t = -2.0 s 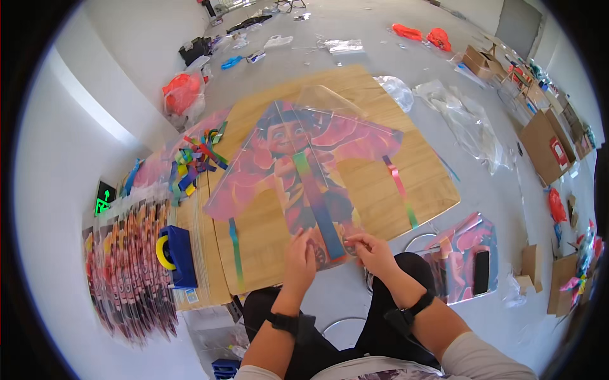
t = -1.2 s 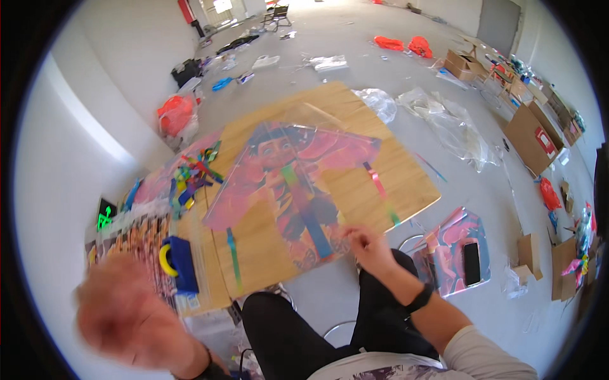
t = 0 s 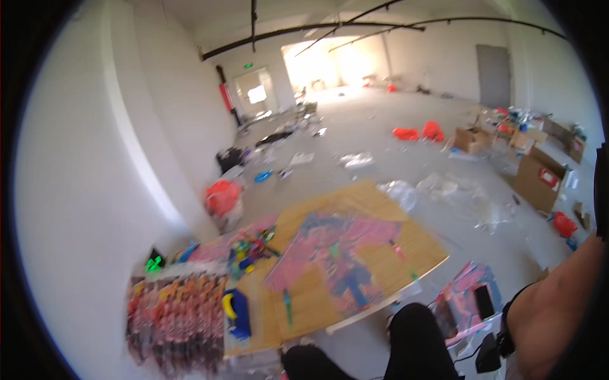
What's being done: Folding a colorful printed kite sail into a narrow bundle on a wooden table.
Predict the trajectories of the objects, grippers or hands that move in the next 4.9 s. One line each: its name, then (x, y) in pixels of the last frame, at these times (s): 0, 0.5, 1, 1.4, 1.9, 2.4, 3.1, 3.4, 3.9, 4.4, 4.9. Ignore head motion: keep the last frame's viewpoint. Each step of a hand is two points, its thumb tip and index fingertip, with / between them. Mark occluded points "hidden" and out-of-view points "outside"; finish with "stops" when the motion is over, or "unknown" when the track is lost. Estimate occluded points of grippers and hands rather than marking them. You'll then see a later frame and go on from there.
left hand: outside/(159, 346) outside/(163, 347) outside/(168, 378) outside outside (267, 339)/(266, 326) (282, 347)/(281, 346) (290, 344)/(287, 341) (292, 344)/(295, 348) (252, 299)/(254, 300) (254, 292)/(255, 296)

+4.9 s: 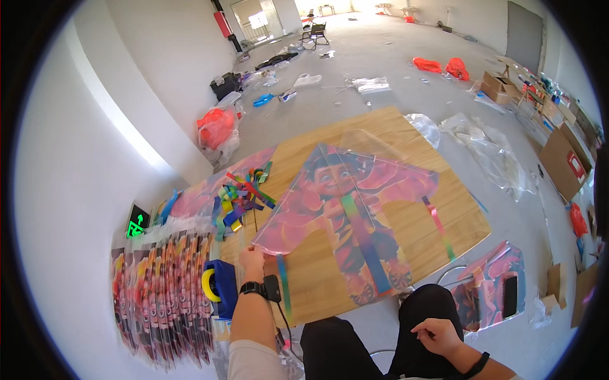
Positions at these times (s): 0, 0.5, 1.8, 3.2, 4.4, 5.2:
colorful printed kite sail with ribbon tails: (350, 211) (359, 208) (370, 191) (369, 196) (382, 192) (377, 191)
left hand: (255, 245)/(256, 250) (286, 208)/(283, 209) (351, 204)/(353, 191) (380, 232)/(371, 206) (375, 226)/(367, 204) (374, 222)/(368, 202)
right hand: (421, 333)/(415, 331) (393, 263)/(388, 245) (414, 182)/(417, 187) (450, 216)/(446, 215) (369, 322)/(378, 289) (379, 323)/(375, 305)

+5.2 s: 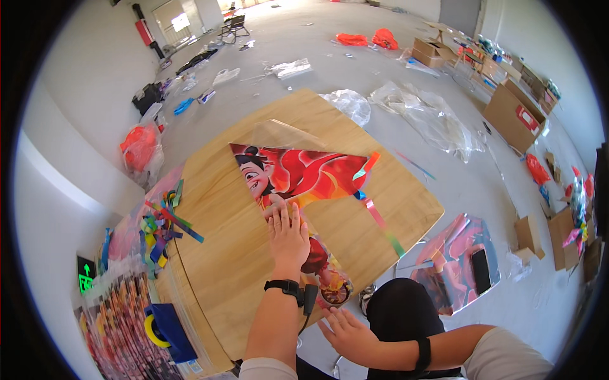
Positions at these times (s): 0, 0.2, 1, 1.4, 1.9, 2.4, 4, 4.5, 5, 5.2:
right hand: (335, 335)/(325, 318) (333, 337)/(327, 323) (344, 346)/(343, 341) (324, 327)/(324, 294) (324, 336)/(323, 302) (334, 349)/(328, 325) (326, 315)/(326, 322) (344, 295)/(341, 296) (365, 211)/(375, 207) (378, 226)/(386, 226)

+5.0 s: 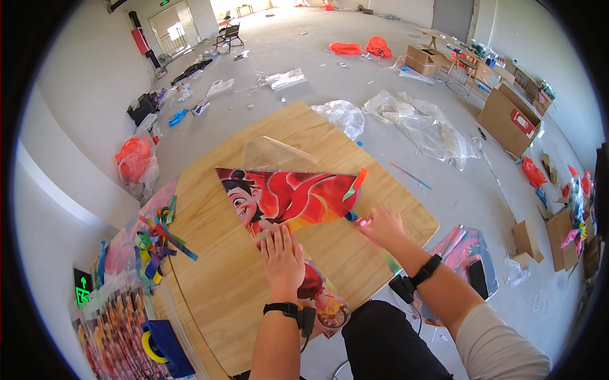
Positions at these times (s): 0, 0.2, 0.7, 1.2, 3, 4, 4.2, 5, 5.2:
right hand: (358, 226)/(369, 222) (372, 240)/(381, 240) (395, 246)/(398, 236) (352, 211)/(360, 194) (403, 267)/(405, 270) (400, 274)/(395, 267) (399, 281)/(396, 277) (395, 277)/(393, 275) (403, 278)/(400, 279)

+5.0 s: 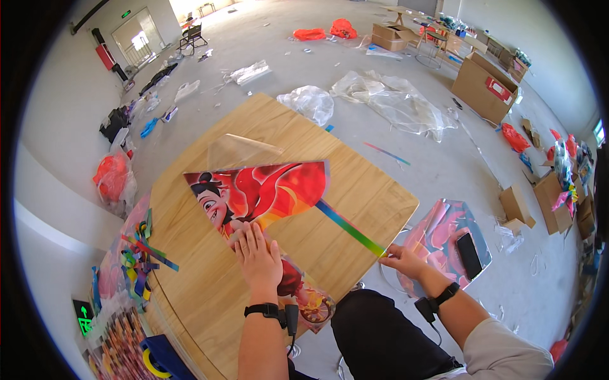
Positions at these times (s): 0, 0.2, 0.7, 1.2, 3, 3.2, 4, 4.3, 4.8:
right hand: (380, 261)/(378, 258) (388, 261)/(386, 262) (410, 262)/(416, 262) (383, 254)/(377, 247) (393, 269)/(392, 263) (394, 277)/(396, 272) (306, 214)/(302, 190) (320, 208)/(318, 185) (361, 242)/(353, 221)

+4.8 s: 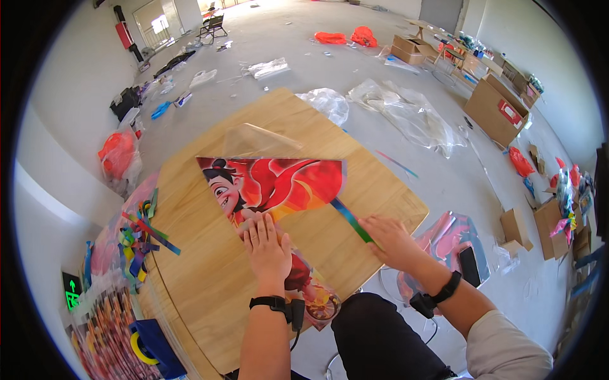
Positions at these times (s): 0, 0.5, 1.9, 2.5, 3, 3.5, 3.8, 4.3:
right hand: (371, 244)/(365, 223) (391, 275)/(384, 255) (385, 273)/(394, 249) (382, 271)/(380, 264) (391, 277)/(391, 271) (392, 276)/(392, 266) (404, 257)/(408, 250) (379, 271)/(377, 267)

